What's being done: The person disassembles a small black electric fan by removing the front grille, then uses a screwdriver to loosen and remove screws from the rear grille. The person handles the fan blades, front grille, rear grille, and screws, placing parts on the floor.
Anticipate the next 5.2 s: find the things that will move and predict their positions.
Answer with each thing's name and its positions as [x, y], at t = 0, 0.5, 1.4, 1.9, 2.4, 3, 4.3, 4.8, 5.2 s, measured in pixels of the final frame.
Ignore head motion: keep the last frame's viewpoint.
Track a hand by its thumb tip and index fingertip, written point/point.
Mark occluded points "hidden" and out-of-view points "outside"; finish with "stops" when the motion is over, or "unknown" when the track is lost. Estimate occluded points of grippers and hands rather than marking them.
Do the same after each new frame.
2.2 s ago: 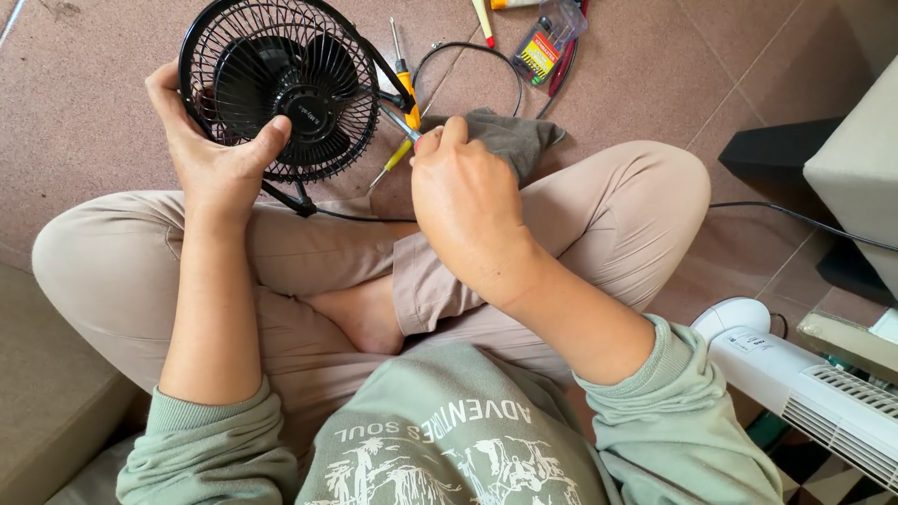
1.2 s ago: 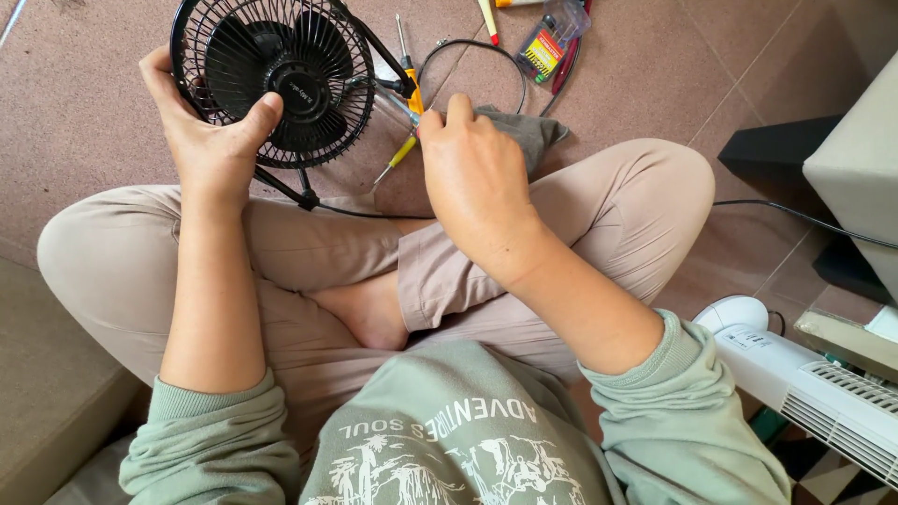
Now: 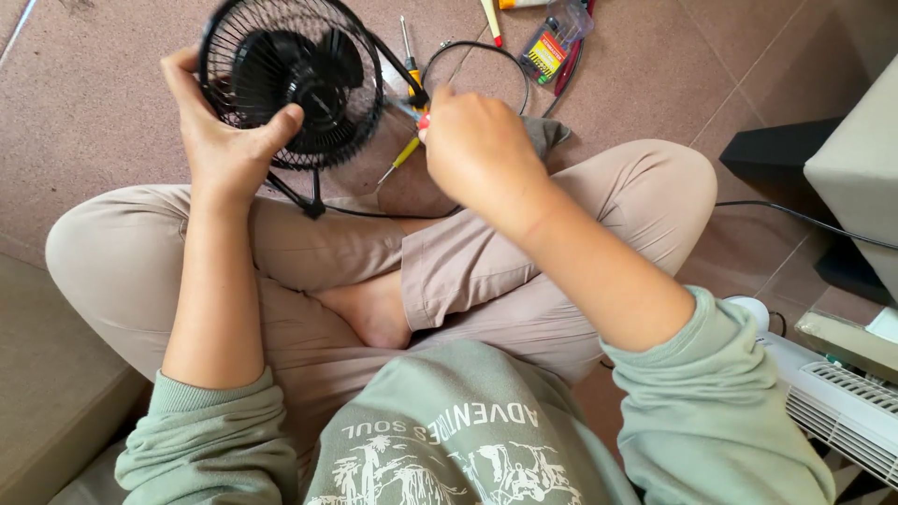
small black desk fan: [292, 83] [295, 89] [316, 89] [302, 75] [292, 85] [283, 92] [275, 85] [273, 85] [271, 75]
red and white striped screwdriver: [422, 122] [422, 114] [431, 147] [421, 138] [413, 147] [406, 150] [411, 139] [403, 146] [405, 136]
left hand: [299, 115]/[218, 63] [290, 110]/[223, 62] [316, 107]/[242, 55] [308, 87]/[238, 15] [293, 102]/[223, 42] [284, 114]/[211, 52] [270, 109]/[190, 50] [267, 114]/[188, 53] [269, 118]/[175, 39]
right hand: [433, 128]/[452, 119] [445, 126]/[451, 127] [451, 169]/[452, 154] [431, 165]/[434, 154] [418, 160]/[430, 170] [417, 175]/[430, 157] [423, 160]/[431, 138] [404, 150]/[414, 168] [409, 162]/[425, 137]

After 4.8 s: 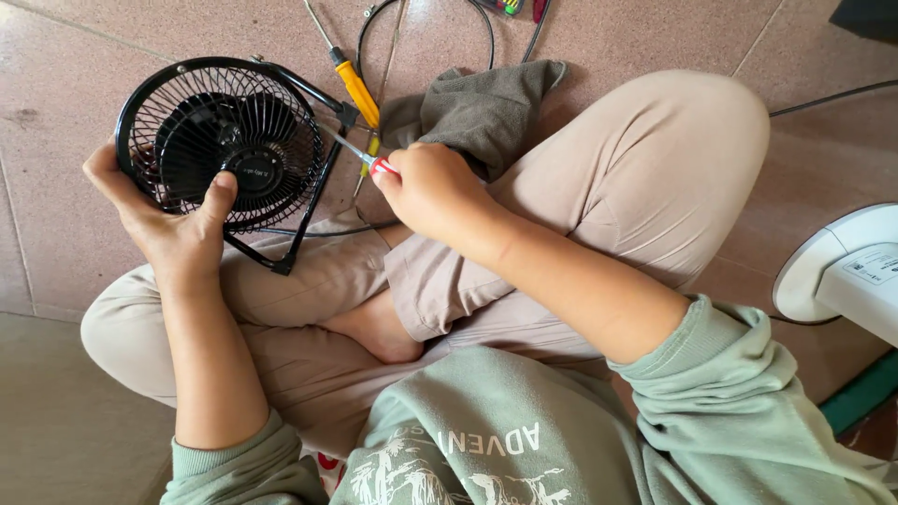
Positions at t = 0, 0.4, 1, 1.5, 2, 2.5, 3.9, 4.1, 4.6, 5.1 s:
small black desk fan: [222, 147] [214, 141] [219, 146] [220, 144] [219, 146] [217, 149] [217, 152] [216, 153] [218, 157] [234, 172]
red and white striped screwdriver: [373, 163] [370, 155] [365, 140] [363, 139] [362, 140] [360, 139] [359, 141] [361, 144] [362, 146] [368, 191]
left hand: [226, 184]/[132, 151] [231, 186]/[109, 149] [213, 165]/[131, 90] [218, 172]/[139, 84] [221, 173]/[136, 86] [220, 175]/[134, 89] [220, 179]/[141, 105] [222, 178]/[140, 105] [224, 187]/[144, 114] [249, 197]/[166, 118]
right hand: [374, 169]/[395, 180] [384, 181]/[393, 147] [384, 169]/[385, 130] [381, 168]/[383, 125] [381, 169]/[384, 129] [380, 171]/[381, 129] [380, 160]/[380, 141] [374, 167]/[378, 150] [368, 144]/[375, 174] [392, 213]/[383, 173]

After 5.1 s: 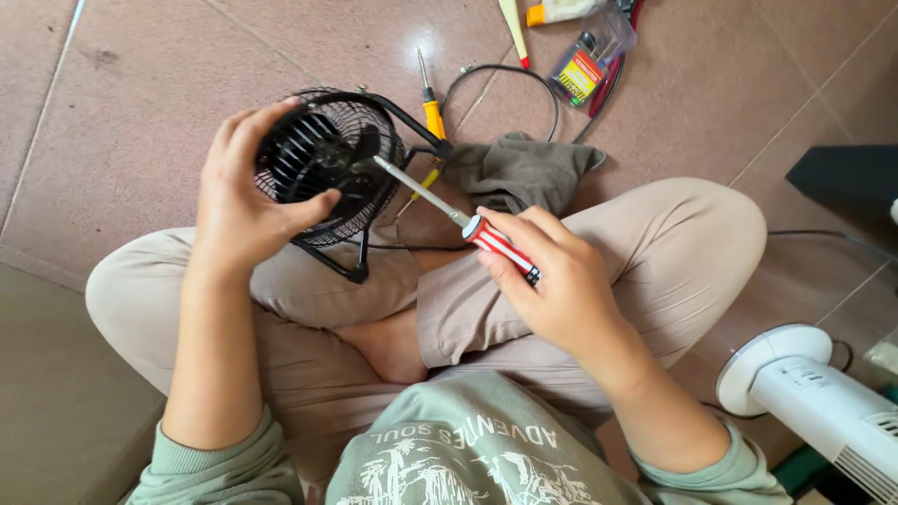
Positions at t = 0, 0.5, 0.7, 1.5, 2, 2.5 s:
small black desk fan: [327, 168] [352, 170] [356, 171] [356, 174] [357, 180] [328, 209]
red and white striped screwdriver: [469, 224] [465, 221] [467, 222] [462, 233] [462, 230] [530, 117]
left hand: [329, 194]/[288, 104] [364, 223]/[345, 128] [366, 223]/[350, 131] [363, 226]/[353, 140] [363, 234]/[351, 148] [327, 243]/[249, 143]
right hand: [486, 249]/[487, 213] [477, 254]/[484, 206] [477, 255]/[484, 207] [479, 252]/[468, 235] [469, 259]/[476, 244] [484, 180]/[509, 136]

